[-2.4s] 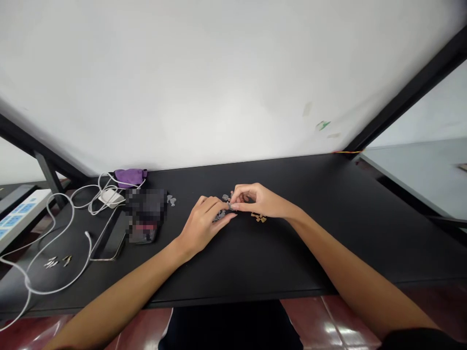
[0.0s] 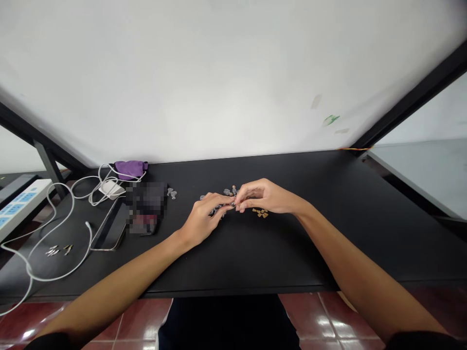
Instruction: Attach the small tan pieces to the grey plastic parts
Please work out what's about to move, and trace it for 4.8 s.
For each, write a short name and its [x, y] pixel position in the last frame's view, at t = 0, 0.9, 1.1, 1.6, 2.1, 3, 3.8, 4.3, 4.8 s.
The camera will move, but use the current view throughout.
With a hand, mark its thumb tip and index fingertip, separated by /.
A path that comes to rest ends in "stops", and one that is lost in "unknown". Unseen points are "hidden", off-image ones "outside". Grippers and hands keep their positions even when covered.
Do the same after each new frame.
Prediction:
small tan piece: hidden hidden hidden hidden hidden hidden [253, 212] [241, 203] [235, 201]
left hand: [231, 208]/[236, 203] [231, 207]/[234, 198] [231, 209]/[233, 201] [232, 212]/[236, 205] [218, 198]/[227, 197] [225, 203]/[229, 202] [225, 204]/[229, 202] [225, 202]/[231, 196] [226, 203]/[232, 197]
right hand: [241, 208]/[236, 205] [241, 203]/[238, 199] [241, 203]/[239, 199] [240, 208]/[239, 206] [244, 200]/[246, 198] [246, 203]/[244, 203] [253, 215]/[257, 211] [244, 205]/[244, 205] [237, 205]/[239, 201]

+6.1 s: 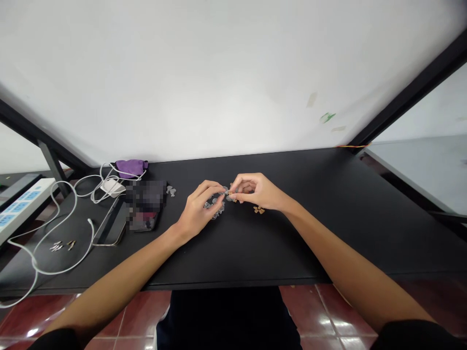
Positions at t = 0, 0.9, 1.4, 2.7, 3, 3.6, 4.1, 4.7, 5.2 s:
left hand: [223, 196]/[227, 192] [224, 196]/[229, 191] [225, 199]/[229, 192] [226, 200]/[226, 196] [226, 201]/[227, 196] [228, 206]/[228, 201] stops

